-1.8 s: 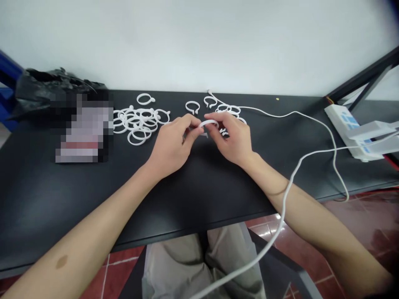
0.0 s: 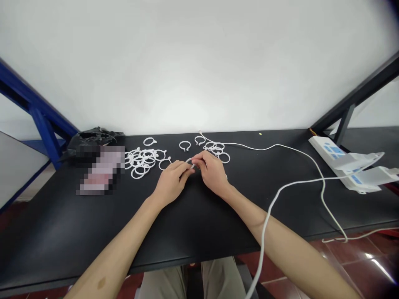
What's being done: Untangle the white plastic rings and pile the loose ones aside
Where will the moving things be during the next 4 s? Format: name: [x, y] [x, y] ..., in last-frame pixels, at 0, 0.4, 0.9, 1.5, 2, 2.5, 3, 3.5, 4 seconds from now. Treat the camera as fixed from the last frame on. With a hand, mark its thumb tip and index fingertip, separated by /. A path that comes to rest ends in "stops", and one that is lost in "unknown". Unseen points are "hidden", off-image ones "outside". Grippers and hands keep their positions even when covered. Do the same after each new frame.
white plastic ring: [191, 162] [189, 162] [165, 158] hidden hidden hidden hidden hidden hidden
white plastic ring: [185, 145] [185, 145] [185, 145] [181, 157] [183, 157] [183, 158] [168, 156] stops
left hand: [191, 170]/[192, 173] [189, 169]/[190, 168] [167, 160]/[166, 162] [180, 163]/[182, 160] [181, 163]/[183, 167] [183, 165]/[184, 169] [171, 159]/[170, 161] stops
right hand: [194, 159]/[192, 163] [194, 161]/[190, 162] [183, 160]/[185, 146] [185, 162]/[181, 163] [185, 155]/[185, 158] [187, 156]/[185, 158] [193, 156]/[198, 143] [195, 155]/[196, 142] [193, 152]/[192, 138]

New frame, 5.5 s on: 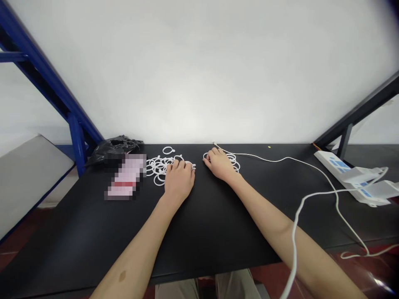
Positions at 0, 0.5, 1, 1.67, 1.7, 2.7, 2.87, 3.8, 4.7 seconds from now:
white plastic ring: [207, 156] [212, 169] [214, 169] [213, 170] [213, 170] [202, 172] stops
white plastic ring: hidden hidden hidden hidden hidden [222, 161] [216, 158] [207, 165] [206, 172]
white plastic ring: hidden hidden hidden hidden hidden hidden [219, 161] [209, 168] [207, 174]
left hand: [194, 169]/[191, 170] [200, 173]/[207, 166] [209, 174]/[210, 178] [209, 174]/[205, 182] [208, 174]/[205, 181] [189, 165]/[185, 167] [191, 164]/[188, 160] [204, 172]/[207, 169] [206, 176]/[206, 172]
right hand: [205, 158]/[208, 158] [210, 167]/[216, 175] [215, 163]/[209, 166] [209, 168]/[208, 173] [209, 168]/[208, 173] [219, 165]/[220, 168] [217, 163]/[217, 164] [211, 169]/[209, 169] [212, 166]/[210, 171]

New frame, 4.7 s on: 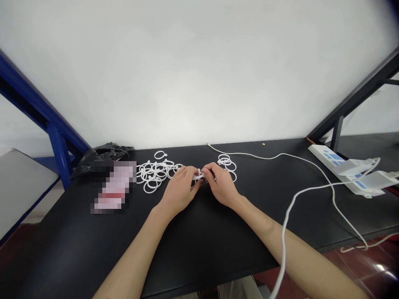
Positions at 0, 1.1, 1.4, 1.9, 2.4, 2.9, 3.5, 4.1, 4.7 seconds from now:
white plastic ring: [198, 175] [196, 171] [197, 172] [188, 167] [179, 171] [179, 169] [179, 169] hidden hidden
white plastic ring: [199, 178] [198, 174] [198, 174] [195, 173] [196, 172] [197, 174] [198, 179] [181, 165] [178, 170]
left hand: [199, 180]/[199, 176] [196, 173]/[196, 166] [198, 176]/[201, 168] [185, 162]/[186, 158] [178, 161]/[180, 160] [203, 175]/[199, 173] [206, 180]/[199, 177] [191, 160]/[187, 167] [185, 167]/[178, 174]
right hand: [204, 169]/[203, 174] [205, 168]/[204, 174] [205, 168]/[204, 174] [201, 172]/[200, 174] [202, 171]/[200, 173] [205, 171]/[203, 167] [203, 171]/[205, 177] [186, 196]/[192, 194] [202, 169]/[205, 179]

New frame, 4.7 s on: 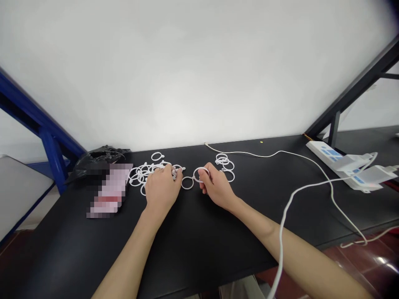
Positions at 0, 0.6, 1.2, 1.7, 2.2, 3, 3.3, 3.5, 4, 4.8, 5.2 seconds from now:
white plastic ring: [201, 174] [201, 179] [194, 176] [195, 180] [196, 180] [181, 175] hidden hidden hidden hidden hidden
white plastic ring: [228, 175] [228, 175] [228, 175] [228, 175] [228, 175] [206, 178] [198, 178] [196, 179] [196, 178] [195, 178] [181, 176]
left hand: [182, 168]/[175, 175] [193, 174]/[195, 170] [190, 172]/[187, 186] [202, 183]/[202, 172] [203, 185]/[201, 175] [184, 178]/[186, 169] [203, 185]/[198, 166] [202, 182]/[200, 170] [203, 185]/[200, 170] [200, 180]/[199, 169] [173, 173]/[172, 162]
right hand: [199, 170]/[202, 179] [200, 172]/[199, 176] [197, 175]/[197, 171] [197, 173]/[200, 176] [198, 174]/[199, 178] [201, 177]/[201, 174] [200, 171]/[201, 171] [200, 173]/[199, 172] [199, 173]/[198, 172] [200, 171]/[199, 170] [227, 154]/[227, 157]

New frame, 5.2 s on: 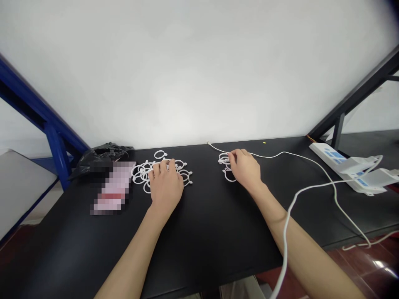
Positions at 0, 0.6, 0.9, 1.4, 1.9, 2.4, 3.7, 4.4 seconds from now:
white plastic ring: [230, 175] [220, 176] [215, 177] [205, 178] [203, 177] [184, 173] hidden hidden
left hand: [176, 172]/[175, 161] [187, 169]/[187, 162] [210, 185]/[207, 170] [209, 183]/[207, 172] [206, 182]/[204, 171] [189, 169]/[183, 159] [176, 170]/[174, 162] [177, 170]/[174, 163]
right hand: [231, 154]/[231, 157] [216, 171]/[221, 173] [202, 173]/[209, 176] [206, 169]/[208, 171] [205, 170]/[205, 174] [214, 160]/[212, 161] [222, 163]/[221, 160] [222, 163]/[223, 163]

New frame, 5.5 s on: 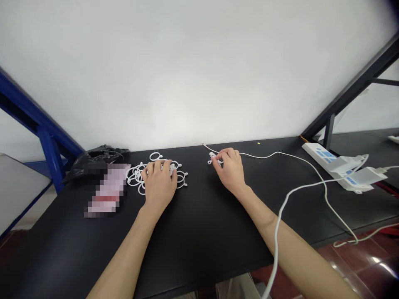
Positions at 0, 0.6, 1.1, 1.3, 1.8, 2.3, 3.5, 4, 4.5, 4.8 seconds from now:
white plastic ring: [215, 157] [194, 173] [197, 173] [198, 173] [197, 171] [206, 177] [201, 173] [201, 175] [179, 177] [179, 177]
white plastic ring: [216, 162] [195, 178] [197, 178] [199, 178] [203, 174] hidden [209, 166] [209, 166] [208, 165] [203, 161]
left hand: [175, 169]/[172, 162] [195, 181]/[195, 169] [194, 183]/[196, 183] [195, 182]/[196, 183] [195, 175]/[197, 176] [198, 178]/[201, 182] [189, 177]/[195, 173] [186, 179]/[191, 182] [171, 169]/[171, 169] [189, 174]/[186, 163]
right hand: [214, 157]/[216, 161] [197, 173]/[201, 178] [198, 171]/[203, 178] [199, 169]/[206, 176] [203, 163]/[209, 173] [199, 174]/[202, 177] [193, 179]/[194, 166] [191, 182]/[193, 169] [206, 170]/[207, 169] [203, 167]/[203, 168]

